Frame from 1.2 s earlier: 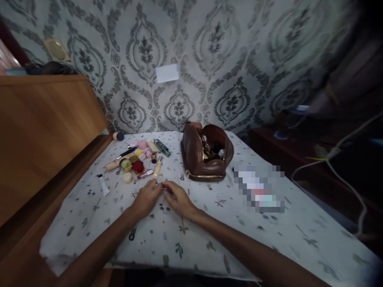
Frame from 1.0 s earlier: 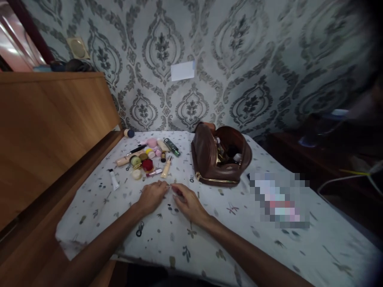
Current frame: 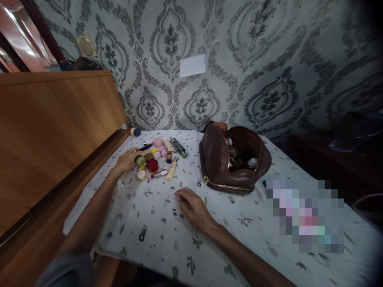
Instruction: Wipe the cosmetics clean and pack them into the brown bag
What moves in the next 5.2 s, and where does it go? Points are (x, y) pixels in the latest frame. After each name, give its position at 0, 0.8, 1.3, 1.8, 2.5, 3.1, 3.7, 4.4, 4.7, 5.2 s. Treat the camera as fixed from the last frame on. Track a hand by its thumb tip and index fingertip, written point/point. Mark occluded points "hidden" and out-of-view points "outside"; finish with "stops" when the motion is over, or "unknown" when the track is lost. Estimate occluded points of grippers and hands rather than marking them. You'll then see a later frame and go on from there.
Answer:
small white tube with black cap: (120, 183) (120, 183) (120, 183) (120, 183) (120, 183) (119, 181) (131, 178) hidden hidden hidden
left hand: (133, 162)/(144, 152) (150, 156)/(148, 154) (150, 158)/(150, 155) (137, 141)/(138, 142) (134, 136)/(135, 138) (121, 169)/(118, 169) (136, 161)/(135, 162) (156, 140)/(154, 136) (153, 143)/(152, 140) (166, 146)/(171, 143)

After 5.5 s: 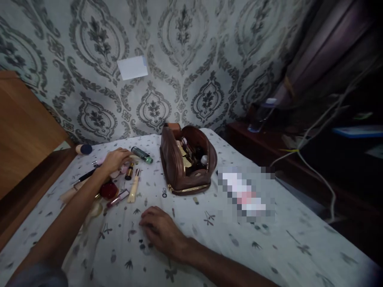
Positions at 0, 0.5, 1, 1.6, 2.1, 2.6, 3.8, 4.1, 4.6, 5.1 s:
white cleaning wipe: hidden (134, 202) (149, 212) (127, 194) (129, 214) (138, 228) (119, 230) (138, 248) (120, 236) (139, 239)
large cream tube with white cap: (133, 158) (151, 190) (152, 222) (138, 223) (146, 218) (148, 218) (141, 217) (147, 220) (141, 220) (138, 214)
left hand: (130, 157)/(133, 157) (148, 182)/(148, 183) (156, 202)/(160, 196) (135, 184)/(135, 191) (130, 209)/(127, 198) (135, 222)/(142, 215) (114, 232)/(122, 228) (132, 244)/(143, 235) (115, 237)/(126, 228) (132, 240)/(143, 231)
right hand: (146, 228)/(138, 228) (150, 201)/(148, 188) (141, 219)/(141, 201) (137, 260)/(132, 218) (153, 229)/(147, 220) (151, 230)/(149, 221) (151, 230)/(143, 217) (151, 229)/(143, 213) (147, 229)/(144, 220) (148, 226)/(144, 212)

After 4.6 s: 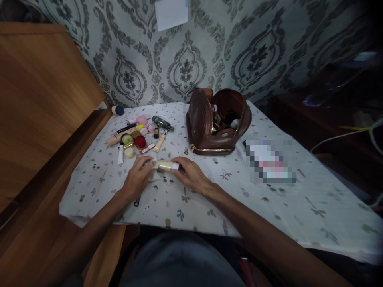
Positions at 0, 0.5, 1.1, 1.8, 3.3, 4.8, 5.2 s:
white cleaning wipe: (153, 168) (167, 171) (150, 159) (159, 173) (169, 167) hidden (157, 157)
large cream tube with white cap: (166, 166) (164, 161) (166, 162) (169, 161) (185, 149) (174, 158) (174, 155)
left hand: (149, 167)/(157, 164) (162, 171)/(171, 168) (151, 159)/(155, 157) (155, 172)/(163, 172) (167, 159)/(172, 157) unknown
right hand: (173, 170)/(170, 164) (173, 168)/(170, 159) (175, 169)/(172, 159) (174, 167)/(175, 163) (174, 165)/(175, 164) (171, 160)/(171, 153) (173, 160)/(174, 153)

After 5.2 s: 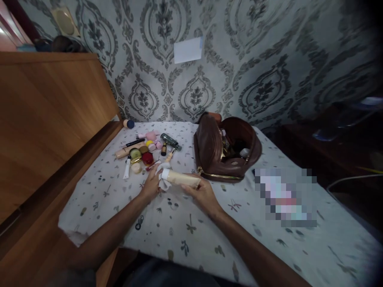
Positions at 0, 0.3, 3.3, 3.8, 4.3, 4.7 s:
white cleaning wipe: (163, 177) (167, 184) hidden hidden (171, 187) (180, 192)
large cream tube with white cap: (181, 179) (186, 180) hidden hidden (216, 120) hidden
right hand: (180, 184)/(181, 175) (186, 179)/(191, 171) (214, 124)/(212, 120) (215, 126)/(213, 122) (226, 101)/(224, 106) (179, 134)/(180, 137)

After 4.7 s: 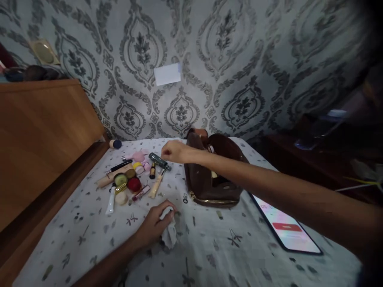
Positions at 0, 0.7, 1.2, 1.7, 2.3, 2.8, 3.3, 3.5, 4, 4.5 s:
white cleaning wipe: (169, 229) (163, 231) (139, 192) (153, 205) (137, 204) (163, 214) (161, 212) (153, 218) (177, 224) (149, 218)
pink and white tube: (145, 164) (146, 165) (158, 181) (167, 212) (155, 212) (168, 205) (171, 203) (166, 211) (153, 216) (165, 219)
left hand: (174, 211)/(177, 214) (167, 214)/(171, 216) (139, 190)/(143, 183) (159, 200)/(160, 201) (146, 188)/(149, 192) (180, 214)/(182, 212) (173, 215)/(169, 201) (164, 220)/(160, 208) (182, 215)/(183, 210) (155, 210)/(153, 210)
right hand: (165, 157)/(166, 160) (144, 167)/(147, 164) (156, 189)/(160, 187) (165, 222)/(173, 211) (167, 232)/(172, 223) (174, 225)/(174, 208) (177, 224)/(171, 222) (179, 211)/(173, 215) (172, 220)/(176, 227) (172, 219)/(176, 225)

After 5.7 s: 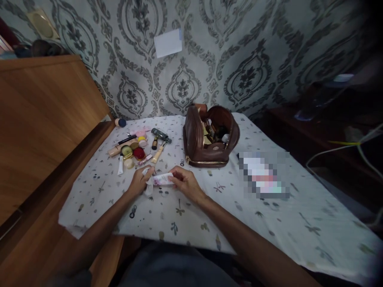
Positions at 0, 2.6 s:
white cleaning wipe: (148, 183) (184, 159)
pink and white tube: (163, 180) (237, 100)
left hand: (154, 168)/(153, 177) (196, 145)/(191, 152)
right hand: (167, 178)/(170, 179) (252, 96)/(245, 98)

